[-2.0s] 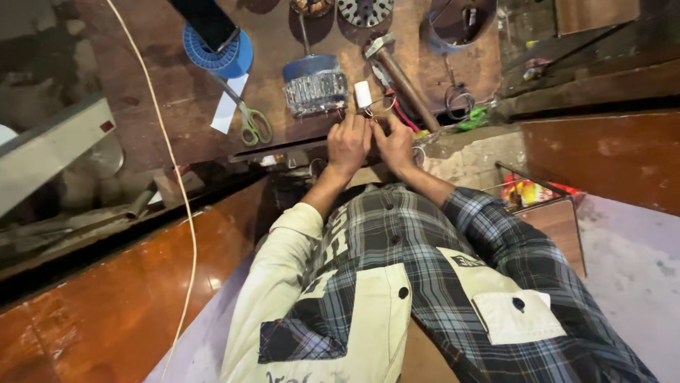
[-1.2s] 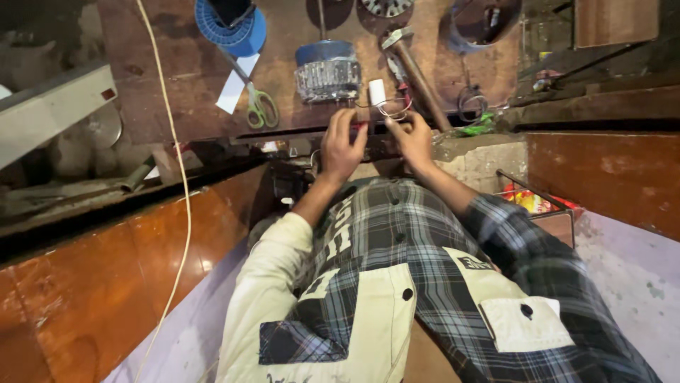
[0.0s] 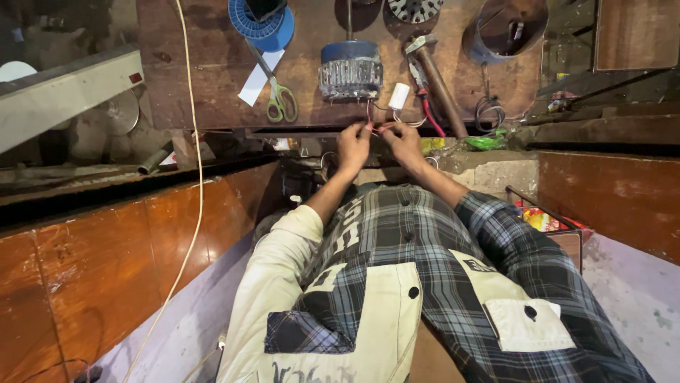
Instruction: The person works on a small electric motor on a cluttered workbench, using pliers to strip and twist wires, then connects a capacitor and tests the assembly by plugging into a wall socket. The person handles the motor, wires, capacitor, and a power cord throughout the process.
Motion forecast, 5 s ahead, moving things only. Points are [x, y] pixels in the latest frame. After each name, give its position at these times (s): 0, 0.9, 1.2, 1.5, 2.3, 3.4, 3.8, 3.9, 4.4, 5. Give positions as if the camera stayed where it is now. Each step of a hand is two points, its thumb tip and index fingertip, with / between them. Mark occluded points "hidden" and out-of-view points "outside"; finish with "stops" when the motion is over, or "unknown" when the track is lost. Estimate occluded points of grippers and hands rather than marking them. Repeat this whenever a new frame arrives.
white capacitor with leads: [398, 96] [401, 95] [406, 95] [406, 92] [395, 89] [396, 106] [399, 110] [397, 113] stops
left hand: [370, 124]/[370, 127] [391, 141]/[382, 132] [393, 139]/[392, 130] [397, 116]/[401, 109] [401, 114]/[402, 109] [402, 114]/[405, 113] [403, 112]/[409, 111] [402, 112]/[409, 112] [403, 113]/[402, 109] [397, 110]/[398, 110]
right hand: [383, 129]/[380, 128] [408, 118]/[408, 110] [414, 112]/[417, 108] [429, 112]/[430, 107] [412, 125]/[415, 120] [407, 116]/[412, 111] [411, 115]/[413, 103] [411, 117]/[410, 106] [408, 115]/[409, 106] [405, 118]/[409, 103]

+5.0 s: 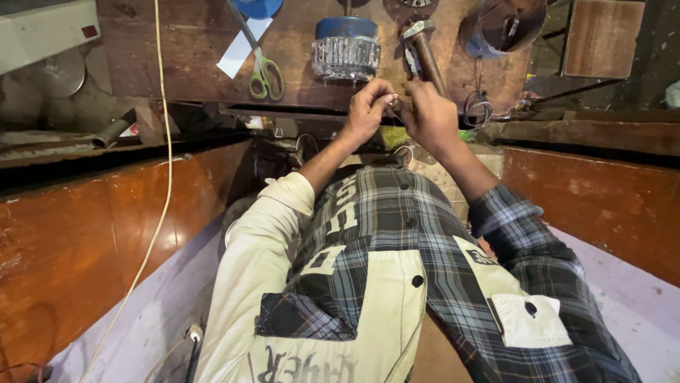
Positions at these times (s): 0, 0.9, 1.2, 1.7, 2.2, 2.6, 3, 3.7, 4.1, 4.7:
white capacitor with leads: [390, 100] [388, 102] [389, 102] [389, 101] [391, 61] stops
left hand: [391, 95]/[392, 95] [391, 97]/[392, 97] [392, 98]/[393, 99] [393, 99]/[392, 99] [366, 112]/[361, 108] [366, 109]/[375, 112] [368, 112]/[377, 113] [371, 134]/[386, 114] [378, 118]/[380, 113] [378, 116]/[379, 114]
right hand: [402, 104]/[407, 88] [399, 100]/[397, 102] [400, 99]/[401, 95] [404, 96]/[400, 105] [399, 86]/[399, 75] [385, 126]/[389, 114] [375, 131]/[370, 127] [383, 132]/[383, 123] [388, 125]/[390, 119] [390, 125]/[389, 113]

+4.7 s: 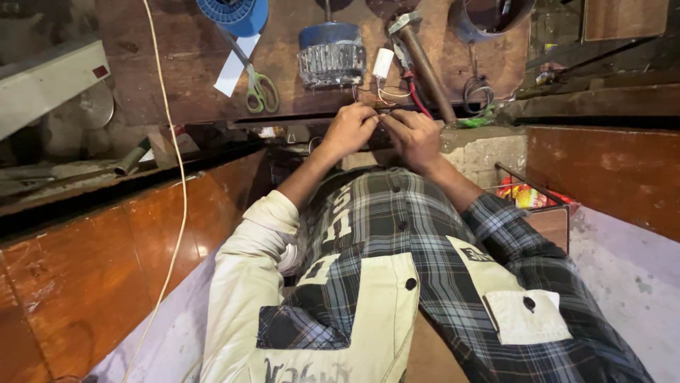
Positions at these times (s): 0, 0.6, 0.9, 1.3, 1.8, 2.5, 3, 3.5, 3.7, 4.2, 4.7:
red and white motor wires: [356, 99] [358, 98] [361, 100] [356, 98] [355, 95] [334, 91] stops
left hand: [375, 118]/[377, 115] [377, 125]/[383, 115] [378, 126]/[385, 116] [374, 124]/[382, 112] [371, 123]/[381, 111] [367, 131]/[360, 101] [340, 171]/[324, 155] [337, 159]/[326, 143] [335, 165]/[327, 150] [335, 173]/[328, 159] [331, 172]/[324, 159]
right hand: [386, 126]/[383, 114] [385, 123]/[382, 124] [387, 122]/[386, 124] [382, 122]/[384, 119] [385, 114]/[378, 125] [482, 9]/outside outside [478, 13]/outside [447, 87]/[442, 71] [456, 74]/[455, 61] [457, 38]/[440, 31]

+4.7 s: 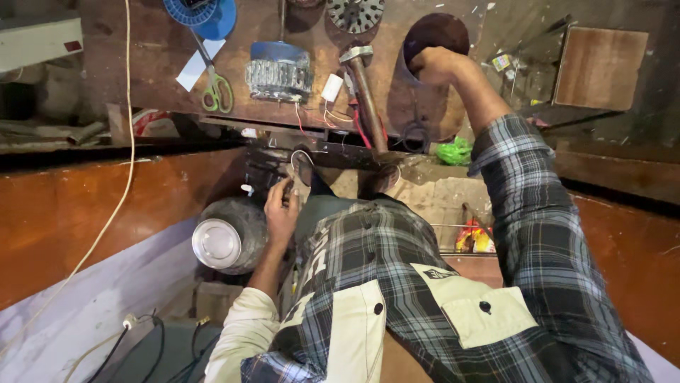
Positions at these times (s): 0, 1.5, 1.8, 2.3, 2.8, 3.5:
round blue metal container: [436, 48] [432, 66] [426, 51] [427, 39] [421, 34] [412, 51]
left hand: [295, 191]/[289, 178] [411, 65]/[402, 38] [396, 49]/[394, 28] [389, 46]/[393, 19] [378, 41]/[389, 21] [413, 79]/[379, 41]
right hand: [424, 76]/[409, 68] [428, 72]/[424, 60] [482, 59]/[475, 40] [427, 103]/[434, 92] [392, 101]/[393, 99] [440, 63]/[444, 63]

